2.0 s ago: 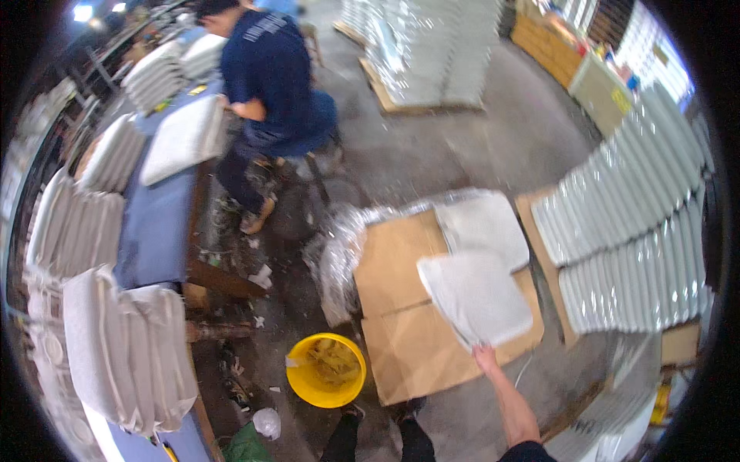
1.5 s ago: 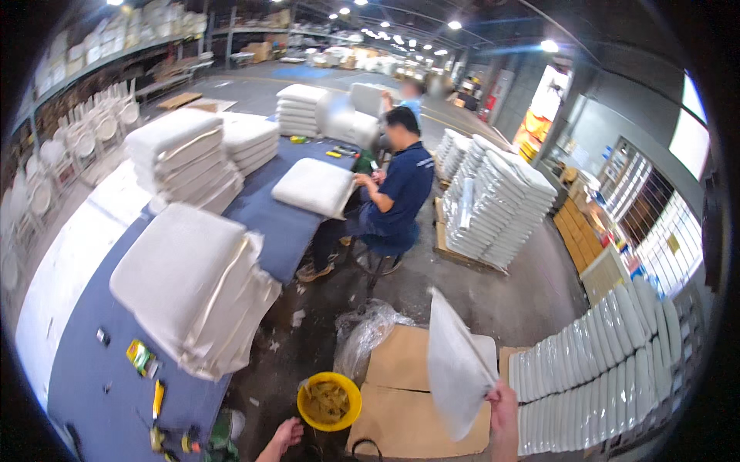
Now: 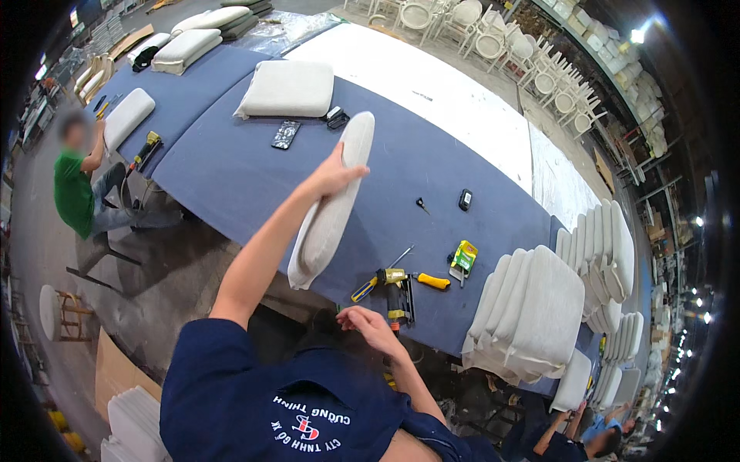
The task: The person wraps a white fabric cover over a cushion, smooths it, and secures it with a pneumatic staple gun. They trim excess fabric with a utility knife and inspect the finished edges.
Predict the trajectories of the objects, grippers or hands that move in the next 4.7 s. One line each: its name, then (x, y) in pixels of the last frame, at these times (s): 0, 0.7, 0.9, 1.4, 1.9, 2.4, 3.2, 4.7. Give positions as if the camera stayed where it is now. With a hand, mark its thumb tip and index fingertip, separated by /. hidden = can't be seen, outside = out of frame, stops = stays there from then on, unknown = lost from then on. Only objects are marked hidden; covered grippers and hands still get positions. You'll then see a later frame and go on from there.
white fabric-covered cushion: (334, 202) (329, 194) (300, 185) (308, 192) (353, 157) (311, 150) (293, 140) (372, 99)
left hand: (365, 169)/(346, 144) (276, 241)/(290, 241) (272, 166)/(282, 169) (295, 139)/(307, 114) (337, 139)/(361, 106) (281, 218)/(279, 163) (259, 176)/(261, 191) (355, 114)/(368, 106)
right hand: (351, 311)/(340, 314) (311, 264)/(337, 222) (298, 251)/(299, 228) (378, 239)/(369, 233) (379, 219)/(383, 209) (312, 198)/(293, 213) (292, 192)/(301, 191) (361, 111)/(373, 113)

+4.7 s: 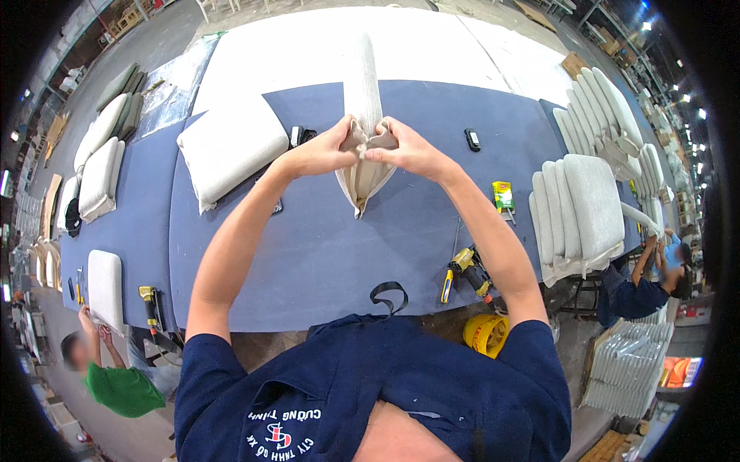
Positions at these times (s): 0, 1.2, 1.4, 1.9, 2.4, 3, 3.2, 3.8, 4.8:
white fabric-covered cushion: (363, 121) (363, 117) (347, 124) (301, 228) (320, 254) (367, 182) (372, 167) stops
left hand: (356, 151)/(360, 129) (356, 161)/(344, 156) (336, 187)/(329, 174) (270, 276)/(245, 231) (305, 347)/(280, 319) (364, 237)/(341, 185) (398, 262)/(368, 189) (344, 216)/(353, 205) (391, 217)/(393, 187)
right hand: (366, 148)/(376, 137) (370, 156)/(378, 161) (355, 196)/(365, 194) (377, 265)/(381, 251) (384, 162)/(363, 165) (357, 152)/(388, 104) (374, 129)/(399, 106) (390, 205)/(388, 197) (391, 220)/(399, 214)

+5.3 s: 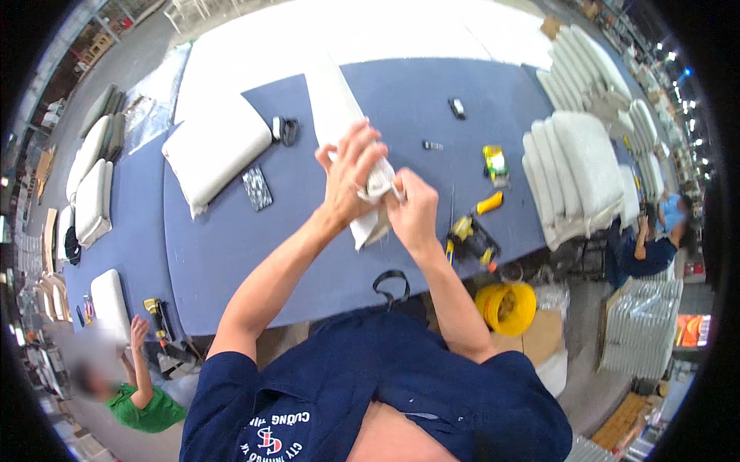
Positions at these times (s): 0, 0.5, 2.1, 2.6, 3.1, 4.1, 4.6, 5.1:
white fabric-covered cushion: (345, 144) (333, 204) (351, 214) (318, 193) (327, 206) (273, 254) (351, 204) (341, 205)
left hand: (387, 190)/(385, 159) (332, 149)/(305, 92) (321, 118)/(326, 105) (333, 113)/(317, 88) (296, 129)/(303, 117) (219, 265)/(187, 237) (302, 255)/(328, 212) (320, 110)/(336, 104)
right hand: (387, 197)/(396, 195) (336, 326)/(330, 317) (340, 82)/(350, 66) (343, 105)/(336, 84) (353, 163)/(348, 160) (350, 198)/(345, 196) (379, 112)/(372, 104) (309, 99)/(328, 81)

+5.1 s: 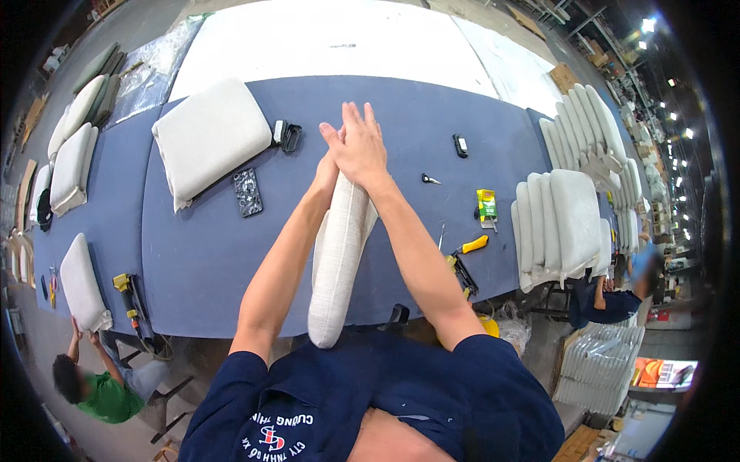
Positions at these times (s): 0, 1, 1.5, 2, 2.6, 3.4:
white fabric-covered cushion: (341, 237) (300, 234) (361, 242) (323, 231) (342, 239) (325, 238)
left hand: (336, 133)/(351, 127) (307, 144)/(309, 122) (351, 178)/(354, 162) (337, 198)/(319, 153) (349, 193)/(340, 162) (333, 266)/(300, 199)
right hand: (330, 120)/(350, 101) (337, 218)/(347, 198) (391, 170)/(387, 141) (348, 203)/(352, 173) (372, 228)/(362, 217) (341, 264)/(350, 230)

